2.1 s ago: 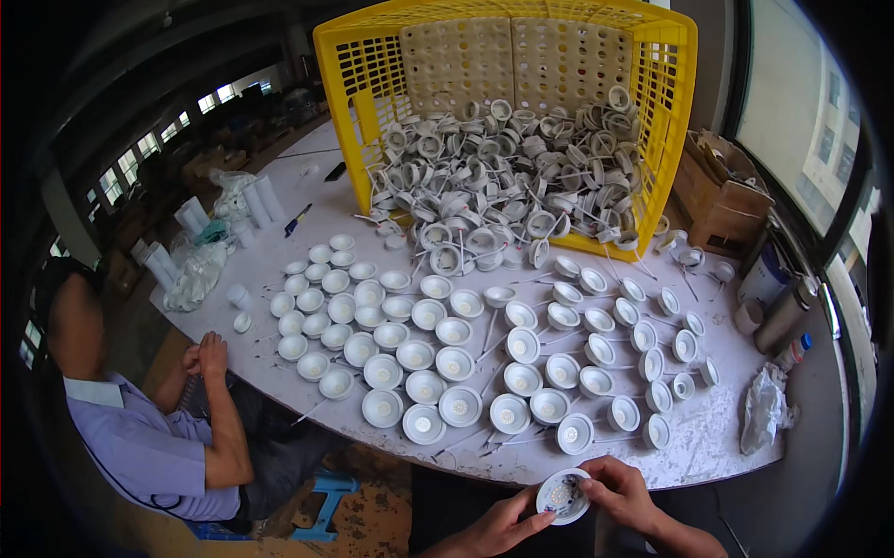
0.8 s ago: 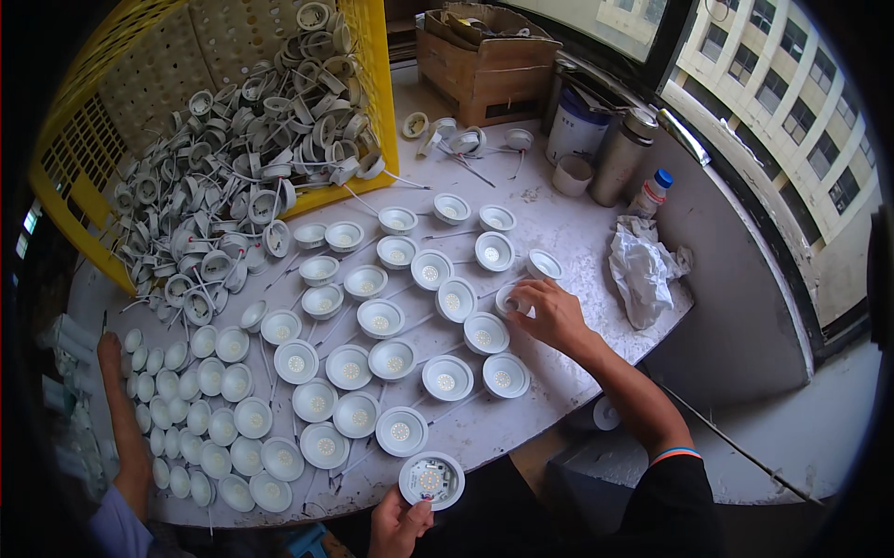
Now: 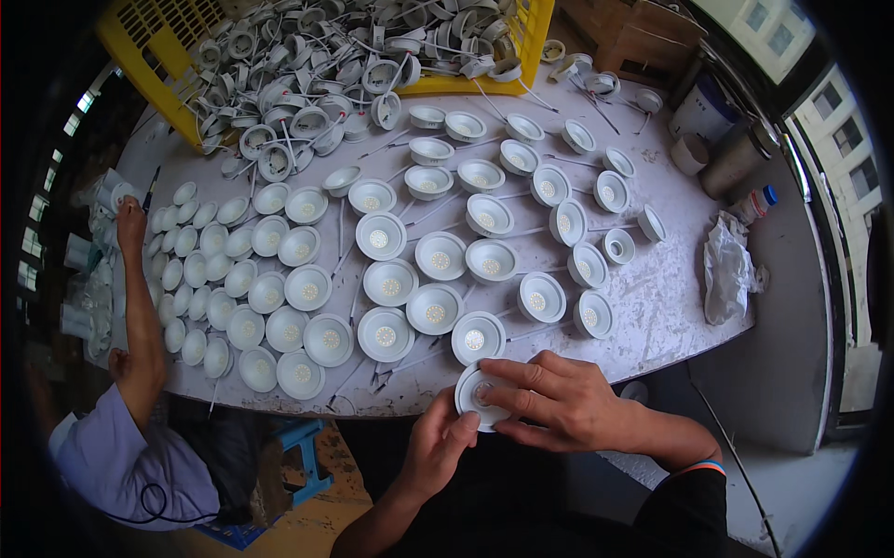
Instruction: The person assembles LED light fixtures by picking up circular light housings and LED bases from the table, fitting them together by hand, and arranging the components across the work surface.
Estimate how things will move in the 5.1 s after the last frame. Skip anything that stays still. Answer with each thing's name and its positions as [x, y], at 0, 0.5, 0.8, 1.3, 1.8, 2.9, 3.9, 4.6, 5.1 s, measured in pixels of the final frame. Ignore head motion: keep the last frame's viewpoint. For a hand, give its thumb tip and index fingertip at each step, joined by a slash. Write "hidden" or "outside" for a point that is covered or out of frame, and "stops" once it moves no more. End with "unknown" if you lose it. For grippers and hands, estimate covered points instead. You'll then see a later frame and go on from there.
round white LED housing with wire: [486, 396] [484, 411] [484, 413] [476, 414] [474, 411] [711, 209] [662, 193] stops
round white LED housing with wire: [602, 84] [602, 84] [602, 84] [602, 84] [602, 84] [602, 84] [602, 84] [602, 84] [625, 91]
white reflector cup: [489, 395] [483, 412] [482, 414] [474, 414] [473, 411] [711, 209] [661, 192] stops
left hand: [469, 415]/[480, 391] [470, 427]/[473, 399] [469, 426]/[468, 401] [470, 427]/[462, 397] [469, 425]/[463, 400] [469, 394]/[473, 376] [457, 400]/[460, 390] [468, 401]/[462, 400] [491, 404]/[491, 397]
right hand: [511, 420]/[494, 388] [497, 410]/[485, 371] [493, 411]/[476, 376] [489, 409]/[464, 376] [485, 404]/[462, 368] [696, 224]/[721, 190] [612, 256]/[616, 232] [612, 123]/[613, 124] [655, 150]/[648, 153]

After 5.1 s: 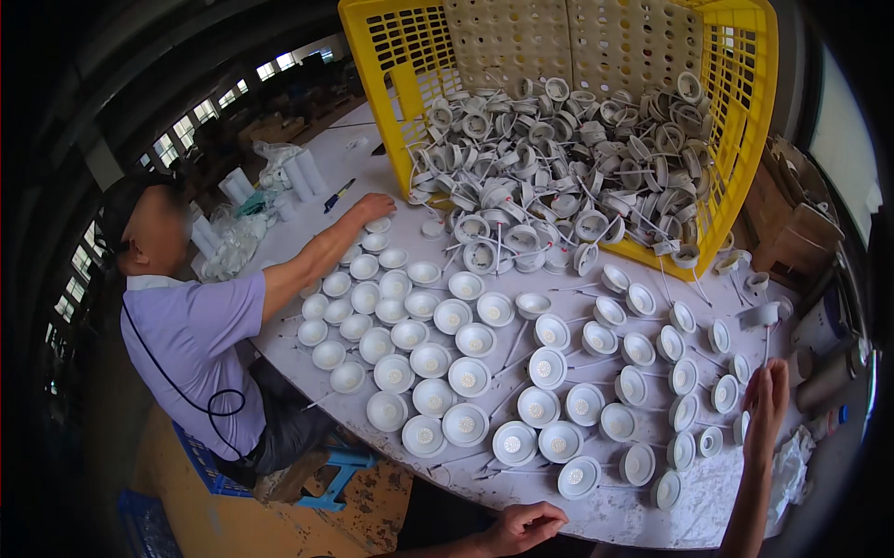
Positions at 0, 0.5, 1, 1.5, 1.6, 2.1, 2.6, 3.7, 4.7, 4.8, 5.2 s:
round white LED housing with wire: [765, 314] [545, 522] [514, 543] [548, 544] [546, 537] [550, 529] [545, 525] [550, 535] [549, 544] stops
white reflector cup: hidden hidden [711, 440] [711, 440] [711, 440] [707, 439] [721, 474] [554, 541] [549, 544] stops
left hand: [561, 525]/[562, 520] [523, 538]/[551, 509] outside/[519, 528] [532, 551]/[536, 536] [538, 546]/[541, 533] [544, 538]/[546, 528] [540, 534]/[540, 523] [525, 546]/[536, 531] [531, 549]/[539, 534] [533, 547]/[540, 533] [531, 541]/[534, 530]
right hand: [768, 370]/[762, 371] [555, 537]/[567, 526] [540, 540]/[535, 523] [584, 540]/[585, 520] [633, 516]/[638, 498] [696, 455]/[718, 420] [698, 499]/[741, 455] outside/[565, 525] [556, 544]/[566, 517] stops

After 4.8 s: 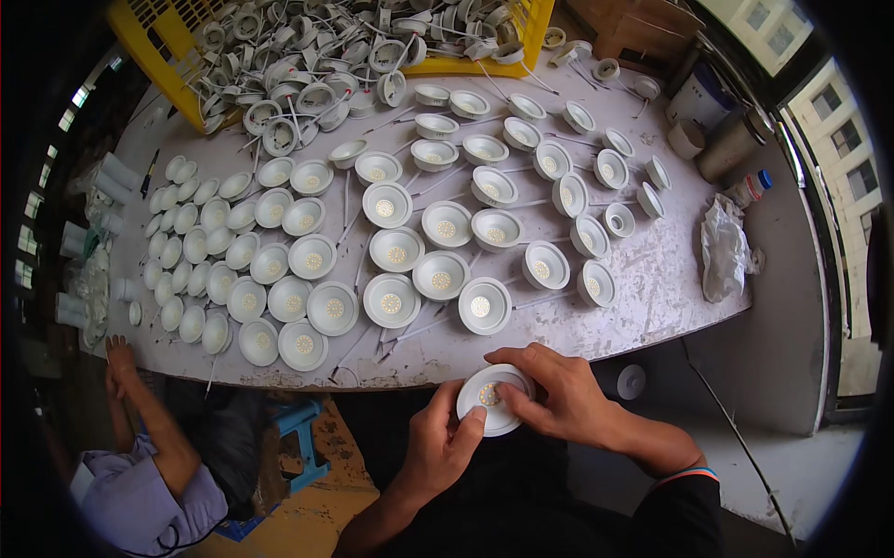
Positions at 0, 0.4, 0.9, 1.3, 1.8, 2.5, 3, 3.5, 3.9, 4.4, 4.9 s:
round white LED housing with wire: [494, 399] [489, 398] [485, 398] [489, 392] [470, 389] [471, 392] [468, 389] [469, 388] [467, 385] [461, 378] [509, 317]
white reflector cup: [494, 399] [488, 398] [485, 399] [489, 393] [471, 389] [472, 391] [469, 389] [470, 387] [468, 384] [462, 378] [510, 317]
left hand: [480, 412]/[480, 391] [474, 406]/[471, 390] [469, 404]/[465, 389] [474, 394]/[463, 382] [456, 393]/[452, 380] [462, 398]/[454, 383] [454, 395]/[448, 375] [460, 387]/[453, 373] [456, 374]/[454, 369] [441, 372]/[446, 368] [459, 360]/[457, 325]
right hand: [504, 395]/[496, 358] [500, 391]/[489, 358] [491, 388]/[481, 351] [488, 381]/[497, 359] [496, 383]/[482, 347] [488, 387]/[482, 347] [485, 388]/[474, 345] [489, 378]/[477, 341] [489, 373]/[480, 337] [475, 415]/[474, 335] [530, 343]/[514, 260]

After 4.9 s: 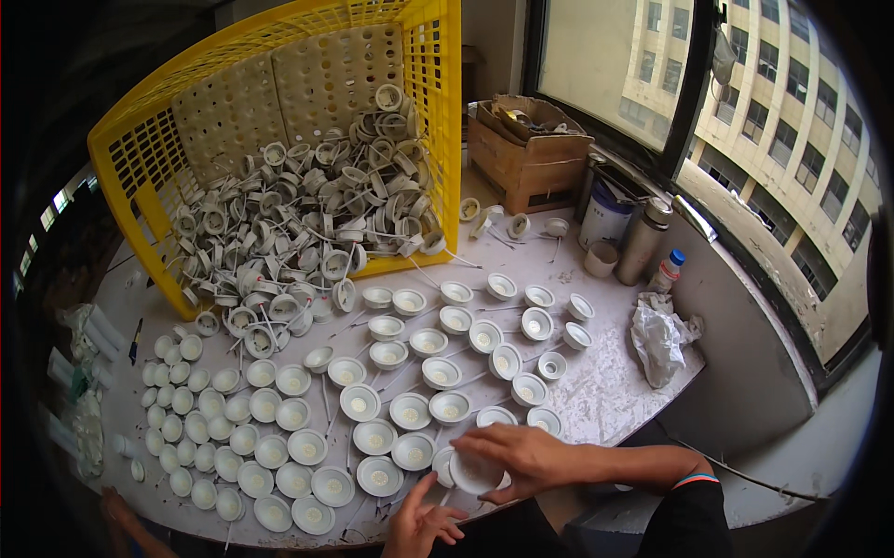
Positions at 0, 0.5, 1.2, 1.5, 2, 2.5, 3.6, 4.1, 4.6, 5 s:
round white LED housing with wire: [476, 469] [539, 254] [534, 263] [532, 266] stops
round white LED housing with wire: [482, 225] [482, 225] [484, 226] [514, 225] [520, 490] outside [470, 528] [473, 527] [467, 515] [460, 524]
white reflector cup: [476, 469] [539, 253] [534, 261] [532, 265] stops
white reflector cup: hidden hidden hidden hidden [535, 381] [535, 381] [552, 364] [553, 362] [499, 459] [455, 522]
left hand: [442, 508]/[436, 483] [442, 524]/[441, 517] [451, 526]/[447, 522] [464, 520]/[456, 515] [458, 539]/[451, 517] outside/[469, 547] [465, 545]/[462, 539] [465, 542]/[461, 535] [450, 531]/[460, 521] [449, 539]/[460, 524]
right hand: [493, 485]/[462, 433] [534, 271]/[546, 255] [474, 237]/[485, 231] [516, 225]/[519, 225] [535, 469]/[519, 468] [475, 555]/outside [556, 382]/[552, 360] [555, 377]/[554, 359] [527, 477]/[517, 455] [493, 540]/[475, 520]

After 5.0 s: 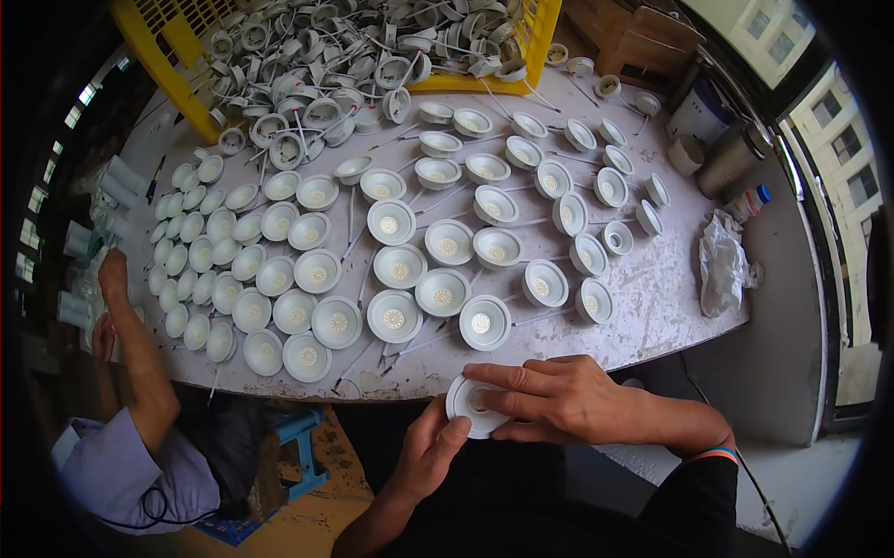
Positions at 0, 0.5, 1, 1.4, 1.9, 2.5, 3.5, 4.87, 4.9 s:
round white LED housing with wire: [481, 403] [487, 403] [484, 403] [480, 407] [479, 406] [475, 400] [478, 388] [560, 107] [560, 107]
white reflector cup: [483, 403] [486, 401] [483, 401] [478, 406] [478, 404] [476, 400] [480, 389] [560, 105] [560, 105]
left hand: [459, 418]/[474, 400] [465, 416]/[476, 404] [468, 412]/[470, 400] [469, 413]/[465, 400] [471, 413]/[464, 399] [454, 400]/[462, 397] [471, 389]/[458, 371] [475, 375]/[472, 367] [473, 376]/[470, 367]
right hand: [509, 434]/[498, 402] [492, 404]/[486, 365] [495, 393]/[475, 366] [502, 405]/[468, 369] [499, 403]/[463, 361] [502, 412]/[492, 354] [500, 415]/[463, 364] [548, 103]/[553, 92] [542, 98]/[546, 89]

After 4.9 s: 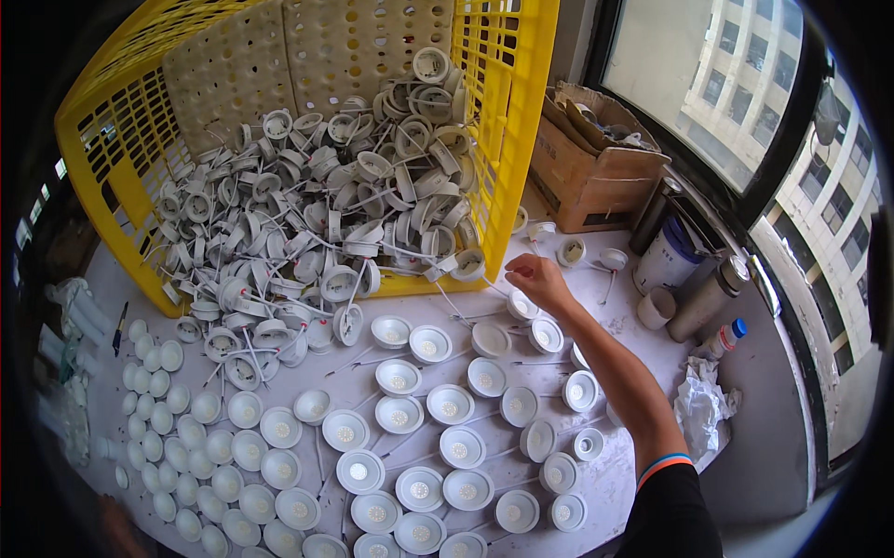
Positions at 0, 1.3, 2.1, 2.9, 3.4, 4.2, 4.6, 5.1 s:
round white LED housing with wire: [468, 264] [528, 247] outside outside outside outside outside outside
stack of white reflector cups: [588, 444] [588, 444] [588, 444] [588, 444] [582, 432] [640, 472] [640, 474] [644, 484]
white reflector cup: hidden hidden [597, 475] [597, 475] [584, 433] [643, 473] [645, 475] [628, 509]
right hand: [503, 289]/[506, 273] [527, 286]/[534, 277] outside [572, 520]/[579, 489] [578, 449]/[587, 428] [629, 484]/[642, 464] [631, 483]/[641, 466] [631, 512]/[632, 493]

